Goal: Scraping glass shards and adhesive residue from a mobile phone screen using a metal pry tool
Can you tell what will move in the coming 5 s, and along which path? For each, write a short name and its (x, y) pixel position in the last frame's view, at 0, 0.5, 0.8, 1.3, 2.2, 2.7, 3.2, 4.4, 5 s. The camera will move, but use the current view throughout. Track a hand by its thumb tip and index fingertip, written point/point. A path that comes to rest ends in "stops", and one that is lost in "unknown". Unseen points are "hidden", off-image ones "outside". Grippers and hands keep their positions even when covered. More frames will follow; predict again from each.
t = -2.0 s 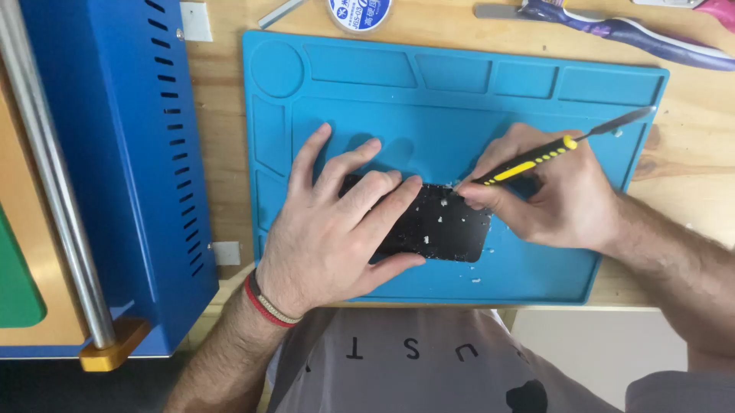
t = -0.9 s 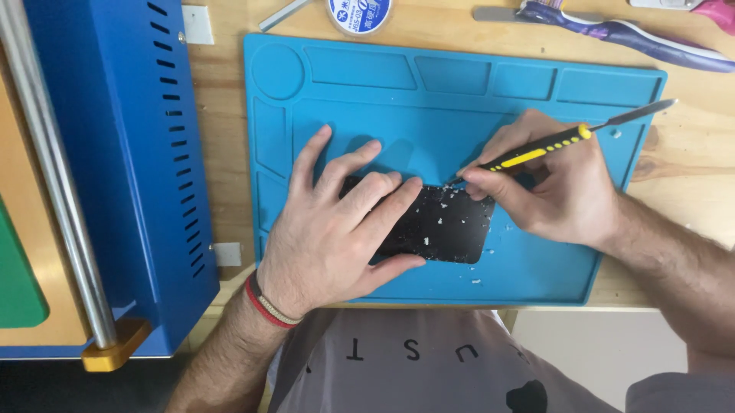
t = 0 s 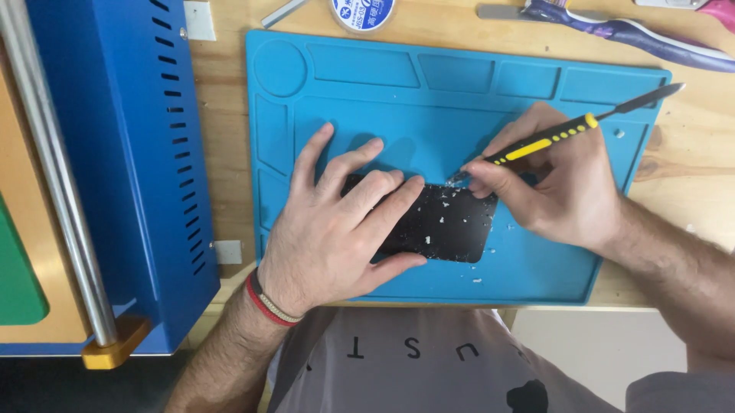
yellow and black metal pry tool: (556, 135) (554, 147) (556, 139) (548, 148) (481, 279) (481, 267) (481, 264) (478, 266) (486, 275)
left hand: (434, 257)/(417, 181) (434, 256)/(417, 180) (433, 256)/(417, 180) (435, 255)/(416, 179) (441, 248)/(419, 180) stops
right hand: (468, 166)/(481, 176) (469, 177)/(478, 166) (467, 173)/(486, 165) (466, 182)/(475, 171) (456, 238)/(449, 231) (457, 216)/(449, 215) (457, 217)/(449, 212) (453, 217)/(445, 215) (460, 223)/(452, 220)

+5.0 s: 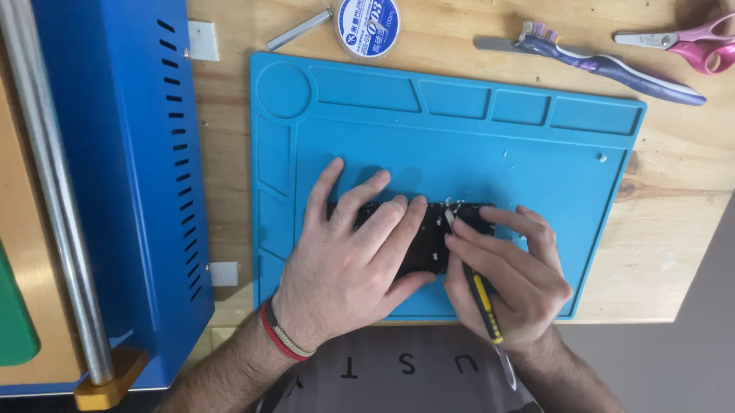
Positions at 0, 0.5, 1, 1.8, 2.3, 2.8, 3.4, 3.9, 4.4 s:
yellow and black metal pry tool: (481, 296) (481, 305) (478, 305) (475, 293) (482, 304) (470, 304) (468, 287) stops
left hand: (438, 268)/(420, 203) (439, 270)/(420, 203) (438, 269)/(421, 204) (441, 267)/(420, 202) (438, 294)/(418, 204) (409, 273)/(412, 191) stops
right hand: (455, 245)/(448, 243) (453, 258)/(442, 258) (451, 256)/(439, 256) (445, 242)/(437, 243) (447, 259)/(448, 258) (448, 245)/(438, 250) (442, 233)/(436, 233) stops

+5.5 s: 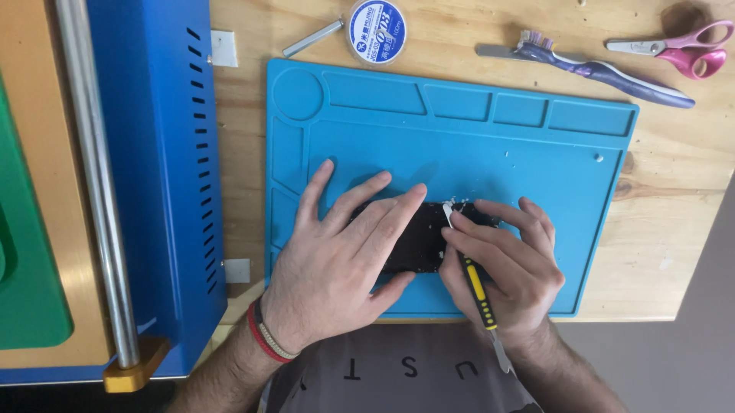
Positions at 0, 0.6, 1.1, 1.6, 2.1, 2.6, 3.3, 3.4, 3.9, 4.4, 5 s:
black phone screen: (418, 237) (426, 237) (458, 240) (456, 240) (454, 240) (455, 242) (456, 242) (456, 243) (457, 242) (462, 244) (440, 250)
yellow and black metal pry tool: (478, 287) (609, 264) (569, 209) (560, 218) (562, 225) (554, 226) (556, 229) (583, 217) (596, 220) (656, 258) (511, 310)
left hand: (413, 269)/(421, 189) (420, 268)/(421, 191) (478, 275)/(443, 214) (477, 274)/(442, 213) (475, 275)/(441, 212) (475, 274)/(440, 212) (476, 275)/(441, 211) (476, 276)/(441, 212) (476, 275)/(441, 211) (472, 280)/(445, 208) (427, 279)/(441, 190)
right hand: (454, 233)/(445, 237) (548, 252)/(546, 235) (498, 196)/(510, 205) (486, 201)/(504, 206) (488, 206)/(507, 211) (480, 208)/(500, 212) (481, 213)/(501, 215) (508, 195)/(526, 201) (518, 198)/(534, 207) (576, 213)/(584, 211) (471, 259)/(468, 250)

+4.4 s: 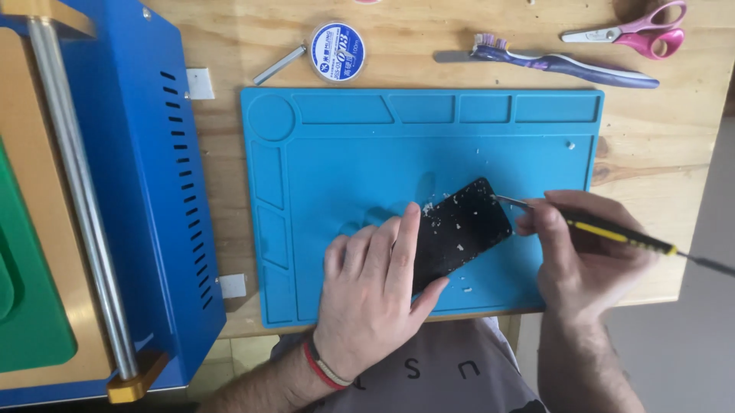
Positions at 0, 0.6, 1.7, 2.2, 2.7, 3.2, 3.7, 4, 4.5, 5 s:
black phone screen: (434, 241) (413, 249) stops
yellow and black metal pry tool: (620, 236) (485, 300) (476, 307) (468, 304) (467, 302) (460, 303) (458, 300) (467, 317) (461, 302) (469, 294)
left hand: (450, 275)/(411, 208) (407, 278)/(402, 192) stops
right hand: (540, 200)/(550, 197) (443, 255)/(439, 246) (440, 254)/(436, 254) (433, 251)/(430, 250) (432, 250)/(430, 250) (426, 248)/(423, 247) (428, 245)/(424, 245) (434, 253)/(430, 259) (426, 246)/(424, 245) (432, 247)/(428, 238)

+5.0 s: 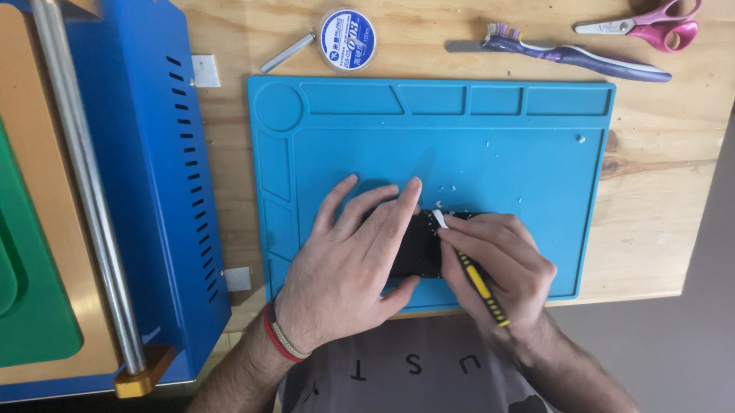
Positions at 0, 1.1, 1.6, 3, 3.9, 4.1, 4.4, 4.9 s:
black phone screen: (420, 243) (436, 234) (435, 235) (436, 235) (436, 234) (441, 235) (435, 242) (428, 241)
yellow and black metal pry tool: (482, 289) (565, 174) (566, 180) (548, 190) (521, 214) (615, 244) (502, 306) (489, 290)
left hand: (418, 273)/(416, 185) (449, 267)/(405, 204) (449, 269)/(406, 203) (448, 267)/(408, 202) (447, 268)/(409, 201) (447, 272)/(412, 200) (420, 275)/(432, 190) (417, 274)/(422, 186)
right hand: (445, 242)/(441, 233) (493, 171)/(519, 174) (492, 169)/(518, 176) (472, 184)/(497, 187) (452, 210)/(476, 209) (537, 217)/(568, 211) (460, 261)/(458, 251) (451, 242)/(447, 237)

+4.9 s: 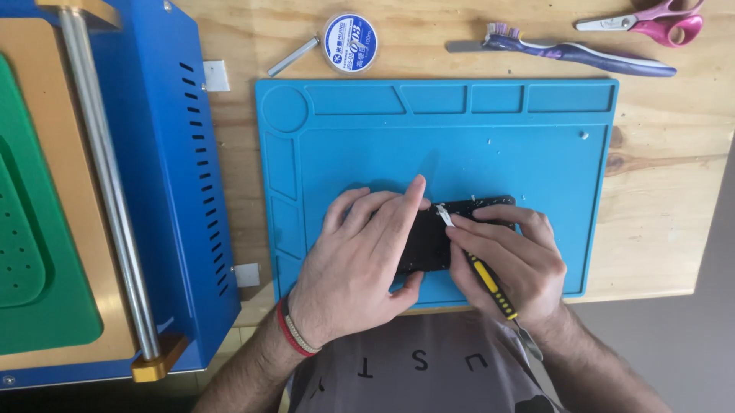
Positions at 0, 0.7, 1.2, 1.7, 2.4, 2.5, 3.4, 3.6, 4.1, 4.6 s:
yellow and black metal pry tool: (490, 285) (491, 278) (491, 272) (489, 279) (488, 285) (485, 280) (479, 282) stops
left hand: (420, 269)/(423, 181) (419, 268)/(422, 181) (420, 268)/(422, 182) (419, 268)/(422, 181) (419, 267)/(424, 181) (420, 268)/(423, 184) (422, 269)/(389, 212) stops
right hand: (453, 237)/(449, 232) (452, 233)/(445, 227) (453, 228)/(446, 223) (447, 233)/(442, 227) (446, 238)/(441, 234) (445, 234)/(441, 229) (441, 229)/(435, 228) stops

